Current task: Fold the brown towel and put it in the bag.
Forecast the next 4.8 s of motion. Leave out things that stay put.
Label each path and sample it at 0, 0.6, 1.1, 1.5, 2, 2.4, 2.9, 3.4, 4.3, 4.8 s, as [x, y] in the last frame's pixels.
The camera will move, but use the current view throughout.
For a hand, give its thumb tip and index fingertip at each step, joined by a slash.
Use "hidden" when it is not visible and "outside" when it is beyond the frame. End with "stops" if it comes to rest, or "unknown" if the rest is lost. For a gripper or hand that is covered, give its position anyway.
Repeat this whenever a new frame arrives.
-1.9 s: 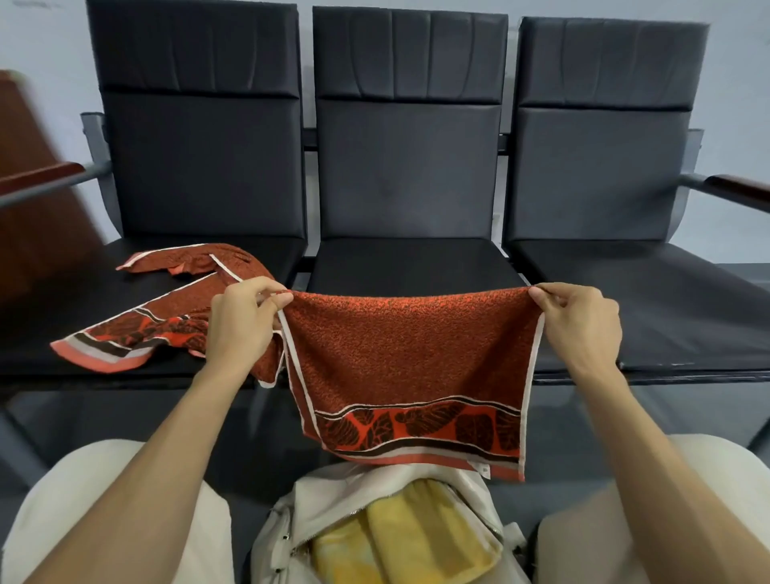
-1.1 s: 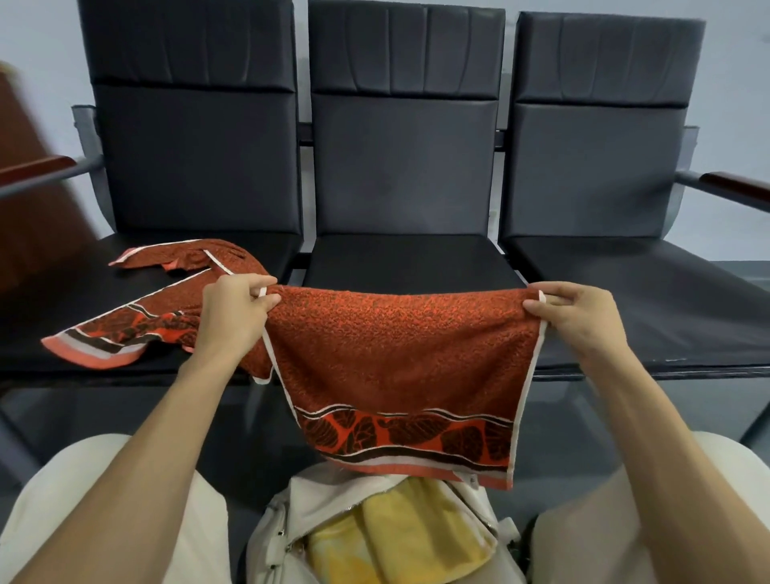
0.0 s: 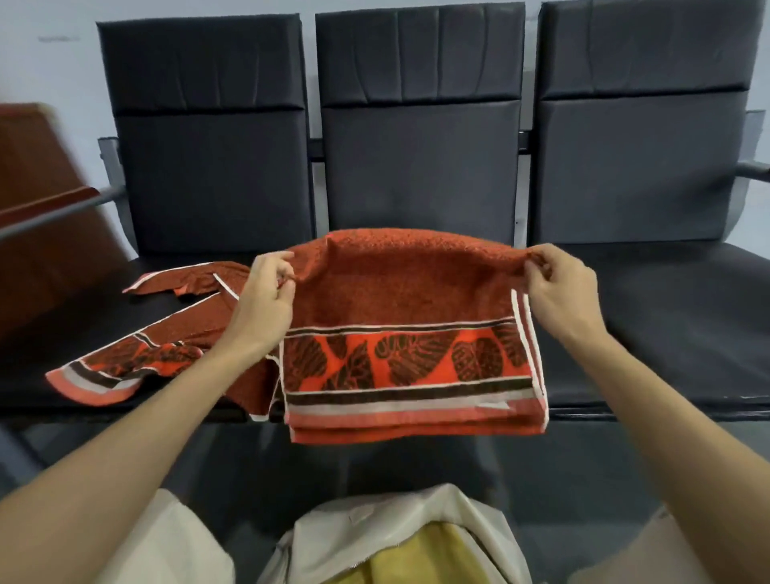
brown patterned towel: [409, 331] [413, 354] [410, 330] [410, 341] [411, 339] [397, 349] [404, 360] [407, 350] [374, 344] [421, 527]
left hand: [285, 280]/[293, 276] [319, 364]/[323, 366] [317, 325]/[322, 323] [307, 360]/[305, 362] [320, 347]/[290, 338] [300, 329]/[297, 322] [390, 304]/[396, 307] [456, 346]/[474, 353] [334, 342]/[361, 353] [381, 495]/[378, 491]
right hand: [531, 262]/[514, 259] [484, 368]/[476, 357] [509, 307]/[484, 296] [519, 341]/[513, 353] [503, 345]/[513, 341] [463, 334]/[479, 340] [459, 345]/[447, 361] [467, 318]/[450, 357] [390, 291]/[368, 297] [427, 460]/[426, 474]

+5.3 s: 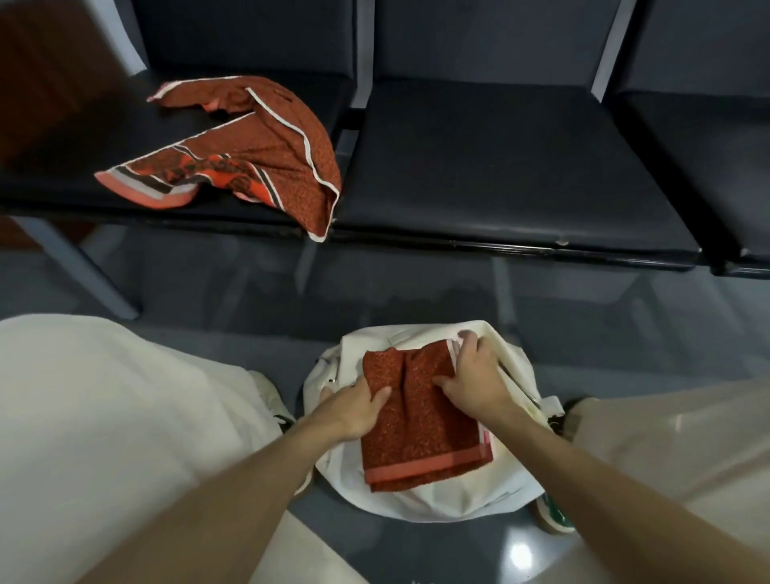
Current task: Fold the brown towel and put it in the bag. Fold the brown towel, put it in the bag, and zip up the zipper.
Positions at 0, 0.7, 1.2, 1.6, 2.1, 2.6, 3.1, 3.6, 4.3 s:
brown patterned towel: [419, 415] [409, 409] [404, 414] [411, 407] [410, 414] [412, 423] [409, 423] [409, 410] [417, 385]
white zippered bag: [427, 427] [419, 424] [418, 424] [420, 420] [420, 421] [420, 424] [423, 427] [426, 423] [419, 363]
left hand: [389, 383]/[375, 377] [361, 454]/[356, 470] [378, 480]/[386, 480] [433, 477]/[404, 485] [453, 505]/[464, 506] [356, 374]/[358, 362] [352, 392]/[368, 365] [359, 354]/[347, 359] [387, 295]/[401, 297]
right hand: [438, 377]/[455, 342] [398, 447]/[382, 400] [404, 447]/[380, 400] [416, 403]/[394, 383] [446, 455]/[407, 384] [408, 406]/[395, 357] [412, 438]/[389, 379] [397, 419]/[376, 396] [434, 324]/[424, 332]

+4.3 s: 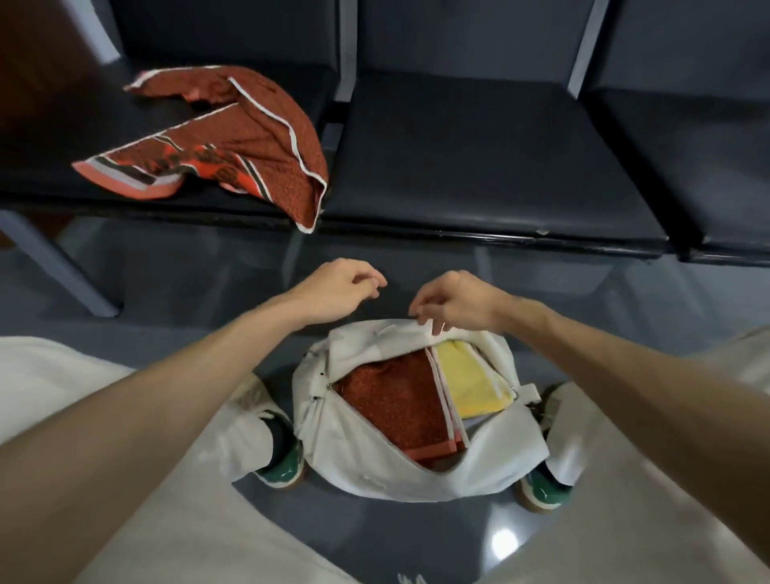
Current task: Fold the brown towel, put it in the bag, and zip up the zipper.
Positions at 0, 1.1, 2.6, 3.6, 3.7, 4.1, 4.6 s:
brown patterned towel: [231, 138] [231, 133] [410, 211] [422, 214] [422, 220] [429, 225] [425, 193]
left hand: [376, 280]/[389, 282] [194, 149]/[206, 140] [344, 185]/[326, 177] [348, 177]/[339, 179] [334, 195]/[319, 196] [342, 138]/[334, 164] [302, 63]/[288, 31]
right hand: [422, 309]/[412, 317] [282, 165]/[284, 164] [523, 114]/[507, 119] [558, 117]/[551, 114] [560, 113]/[553, 109] [569, 117]/[561, 112] [585, 88]/[569, 69]

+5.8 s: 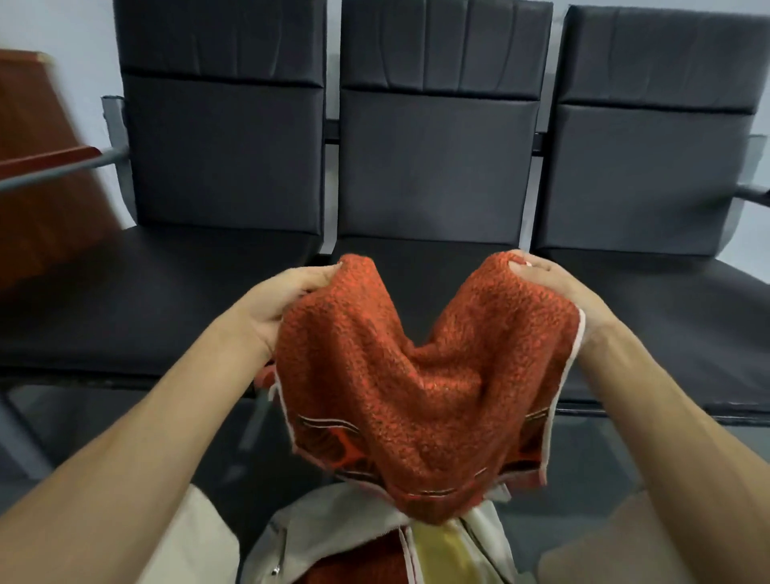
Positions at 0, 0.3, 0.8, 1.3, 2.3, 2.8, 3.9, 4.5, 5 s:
brown patterned towel: [421, 391] [415, 404] [409, 354] [407, 348] [385, 364] [390, 372] [402, 324] [409, 327] [409, 330]
left hand: [353, 277]/[360, 287] [304, 258]/[318, 261] [280, 244]/[285, 245] [274, 247]/[280, 248] [254, 248]/[262, 244] [261, 265]/[265, 270] [326, 320]/[333, 321] [300, 307]/[299, 321] [321, 329]/[309, 343]
right hand: [494, 268]/[496, 270] [515, 268]/[518, 265] [547, 247]/[548, 246] [548, 244]/[541, 250] [517, 301]/[523, 290] [522, 295]/[517, 289] [479, 329]/[466, 325] [525, 322]/[509, 336] [502, 337]/[513, 332]

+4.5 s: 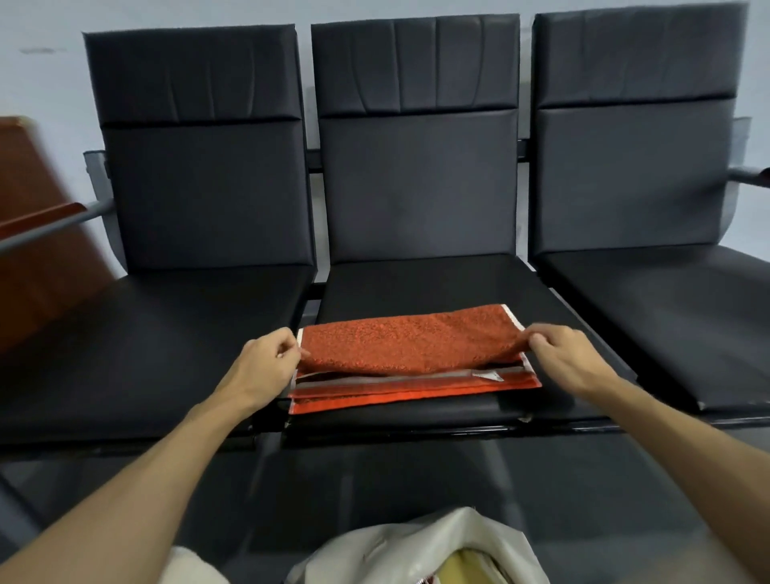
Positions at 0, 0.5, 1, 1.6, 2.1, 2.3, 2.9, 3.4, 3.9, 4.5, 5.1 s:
brown patterned towel: [411, 355] [412, 357] [394, 371] [426, 366] [421, 362] [404, 366] [454, 547] outside outside outside outside
white zippered bag: [419, 554] [419, 554] [419, 554] [419, 554] [419, 554] [419, 554] [419, 554] outside outside outside outside
left hand: [293, 346]/[294, 363] [319, 366]/[308, 383] [331, 295]/[335, 289] [493, 362]/[497, 377] [368, 354]/[374, 354] [362, 351]/[373, 371] [409, 527]/[412, 521] outside/[462, 566] outside outside outside
right hand: [534, 337]/[519, 353] [511, 353]/[522, 346] [473, 347]/[478, 359] [483, 357]/[478, 372] [445, 315]/[450, 304] [415, 304]/[414, 288] [474, 499]/[479, 493] outside outside outside outside

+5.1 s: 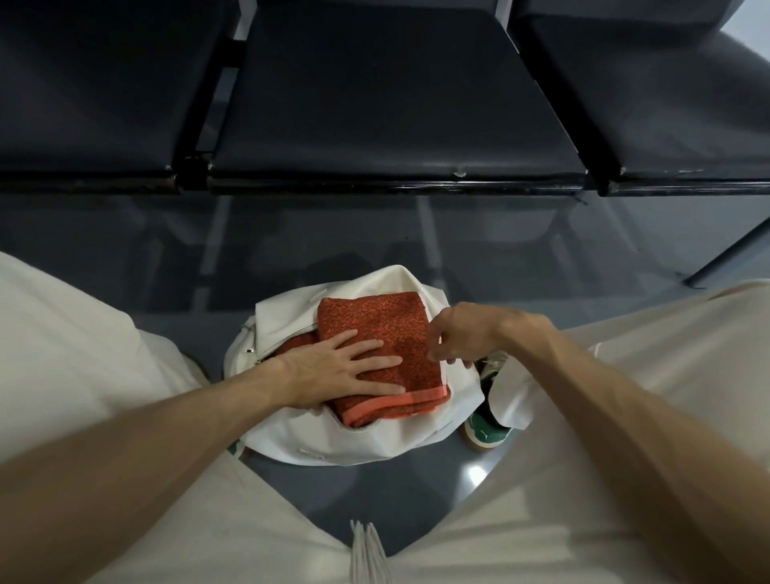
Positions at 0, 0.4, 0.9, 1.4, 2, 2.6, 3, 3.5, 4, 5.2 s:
brown patterned towel: [380, 352] [411, 328] [381, 294] [391, 301] [393, 353] [391, 363] [388, 350] [393, 368] [392, 367] [385, 365]
left hand: [334, 405]/[405, 381] [388, 313]/[392, 303] [351, 276]/[344, 277] [372, 294]/[376, 276] [397, 397]/[412, 388] [366, 443]/[356, 444] [424, 411]/[433, 410] [391, 395]/[417, 386] [387, 379]/[405, 362] [360, 348]/[362, 316]
right hand: [427, 353]/[434, 358] [442, 331]/[447, 344] [407, 403]/[383, 387] [442, 402]/[435, 400] [432, 361]/[429, 371] [399, 388]/[393, 395] [420, 351]/[408, 361] [473, 353]/[459, 355] [433, 335]/[442, 322] [413, 293]/[396, 273]

